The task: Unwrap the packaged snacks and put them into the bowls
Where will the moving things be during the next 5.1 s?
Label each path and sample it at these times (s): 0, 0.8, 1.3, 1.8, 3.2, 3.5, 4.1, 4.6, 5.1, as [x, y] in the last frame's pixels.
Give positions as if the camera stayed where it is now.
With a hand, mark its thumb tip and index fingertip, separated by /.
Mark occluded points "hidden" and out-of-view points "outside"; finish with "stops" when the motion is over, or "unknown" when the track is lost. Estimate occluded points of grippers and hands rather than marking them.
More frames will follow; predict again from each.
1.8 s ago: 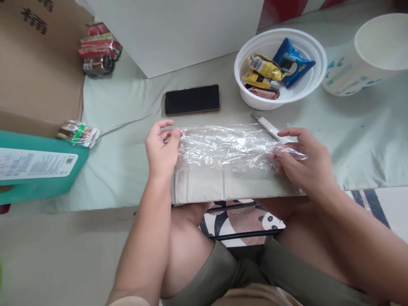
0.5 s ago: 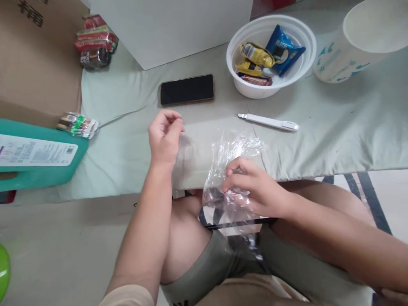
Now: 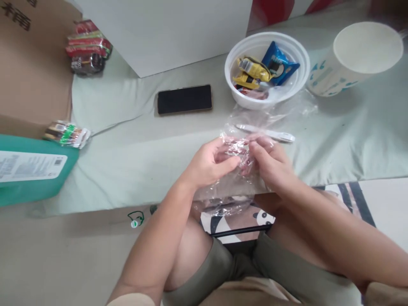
clear plastic wrap: [241, 157] [255, 172] [237, 159] [239, 154] [229, 153] [225, 153] [225, 153] [229, 149] [222, 157]
left hand: [246, 162]/[245, 145] [235, 149]/[232, 151] [227, 143]/[219, 140] [230, 147]/[229, 144] [211, 135]/[209, 135] [212, 138]/[208, 134] [221, 146]/[214, 137] [212, 143]/[212, 140] [215, 138]/[212, 139]
right hand: [241, 141]/[241, 147] [266, 153]/[258, 164] [256, 140]/[252, 141] [249, 143]/[250, 142] [272, 141]/[239, 154] [243, 150]/[236, 147] [239, 157]/[236, 150] [235, 161]/[232, 138] [234, 157]/[230, 144]

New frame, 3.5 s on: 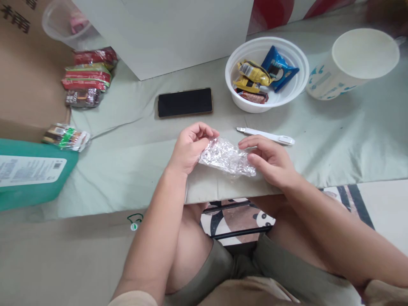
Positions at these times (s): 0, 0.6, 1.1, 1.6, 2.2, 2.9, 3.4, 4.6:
clear plastic wrap: [226, 157] [226, 157] [230, 152] [224, 160] [236, 141] [301, 82] [340, 65] hidden
left hand: [214, 142]/[209, 138] [222, 150]/[215, 141] [213, 147]/[213, 144] [217, 142]/[213, 143] [241, 147]/[241, 131] [301, 86]/[298, 81] [315, 67]/[318, 70] [166, 136]/[158, 152]
right hand: [244, 154]/[238, 151] [241, 160]/[237, 153] [236, 165]/[233, 142] [236, 161]/[231, 148] [244, 138]/[232, 139] [225, 161]/[218, 159] [229, 158]/[220, 159] [223, 162]/[225, 166]

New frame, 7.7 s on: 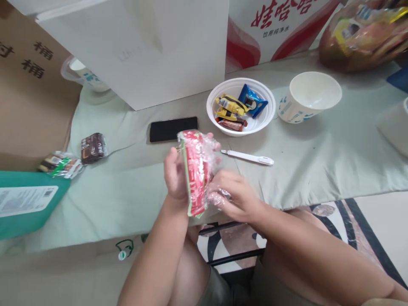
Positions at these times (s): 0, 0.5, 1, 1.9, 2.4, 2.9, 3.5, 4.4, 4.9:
white utility knife: [249, 157] [249, 157] [249, 157] [229, 157] [222, 162] [236, 154] [258, 163] stops
bunch of red and green snack sticks: [196, 173] [223, 151] [226, 157] [191, 141] [190, 140] [162, 137] [195, 157] [204, 164] [210, 164]
clear plastic wrap: [205, 177] [231, 149] [233, 151] [196, 137] [194, 136] [165, 133] [198, 155] [205, 160] [195, 158]
left hand: [173, 145]/[200, 142] [229, 199]/[224, 140] [235, 187]/[205, 132] [206, 168]/[197, 155] [207, 166]/[198, 153] [201, 150]/[182, 135] [203, 160]/[164, 139] [165, 144]/[164, 156] [176, 149]/[168, 158]
right hand: [207, 198]/[205, 202] [221, 175]/[231, 175] [240, 163]/[234, 161] [227, 164]/[229, 169] [220, 172]/[226, 177] [238, 157]/[237, 153] [235, 177]/[227, 184] [250, 168]/[245, 170] [226, 172]/[217, 155]

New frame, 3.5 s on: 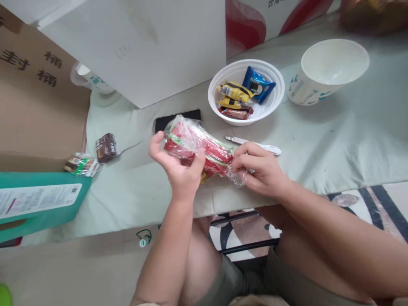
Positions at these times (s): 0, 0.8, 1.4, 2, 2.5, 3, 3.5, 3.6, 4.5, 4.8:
bunch of red and green snack sticks: [198, 148] [208, 155] [214, 155] [215, 150] [216, 155] [216, 156] [222, 155] [222, 155] [223, 156] [222, 152]
clear plastic wrap: [201, 146] [208, 151] [198, 149] [198, 144] [200, 157] [197, 153] [199, 156] [199, 156] [201, 155] [202, 155]
left hand: [206, 151]/[166, 132] [167, 137]/[168, 149] [178, 142]/[171, 151] unknown
right hand: [241, 167]/[233, 174] [256, 156]/[250, 158] [232, 163]/[222, 145] [235, 170]/[234, 177] [236, 162]/[226, 159] [223, 177]/[212, 164] [221, 191]/[210, 189] [221, 194]/[209, 193] [223, 188]/[224, 190] [221, 177]/[217, 173]

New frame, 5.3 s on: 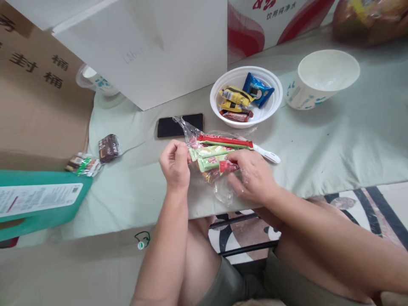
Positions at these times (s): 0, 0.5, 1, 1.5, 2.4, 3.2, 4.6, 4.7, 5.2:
bunch of red and green snack sticks: [221, 154] [218, 154] [224, 153] [226, 153] [233, 160] [234, 157] [231, 130] [217, 144] [240, 103]
clear plastic wrap: [207, 162] [212, 168] [216, 169] [218, 169] [223, 173] [220, 168] [185, 185] [184, 187] [181, 184]
left hand: [184, 141]/[186, 156] [196, 141]/[191, 155] [203, 147]/[201, 154] [211, 147]/[204, 153] [234, 174]/[221, 155] [206, 157]/[198, 154] [138, 157]/[144, 167] [132, 157]/[142, 169] [141, 165]/[143, 169]
right hand: [228, 170]/[222, 162] [225, 166]/[219, 156] [232, 166]/[222, 153] [233, 168]/[223, 155] [233, 165]/[223, 152] [235, 161]/[224, 149] [232, 141]/[229, 128] [228, 149]/[223, 142] [238, 121]/[234, 101]

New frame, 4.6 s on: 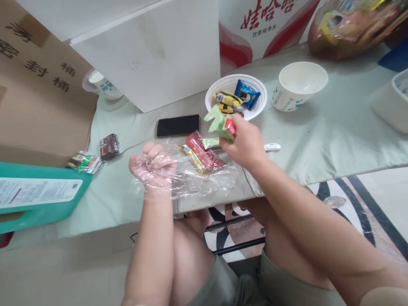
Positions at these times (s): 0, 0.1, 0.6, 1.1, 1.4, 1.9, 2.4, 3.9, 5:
bunch of red and green snack sticks: [222, 124] [210, 138] [226, 99] [222, 99] stops
clear plastic wrap: [182, 177] [181, 178] [178, 174] [182, 179] [183, 184] [185, 184] [188, 183] [195, 151] [208, 150]
left hand: [140, 148]/[145, 160] [135, 148]/[143, 161] [143, 153]/[144, 161] [150, 150]/[150, 158] [156, 157]/[154, 160] [159, 158]/[156, 160] [164, 157]/[159, 158] [168, 140]/[179, 138] [180, 157]/[179, 146]
right hand: [225, 136]/[221, 125] [221, 145]/[216, 138] [228, 117]/[224, 100] [214, 150]/[213, 132] [212, 165]/[207, 152] [266, 116]/[266, 115] [232, 128]/[231, 124] [226, 145]/[226, 147] [227, 139]/[228, 139]

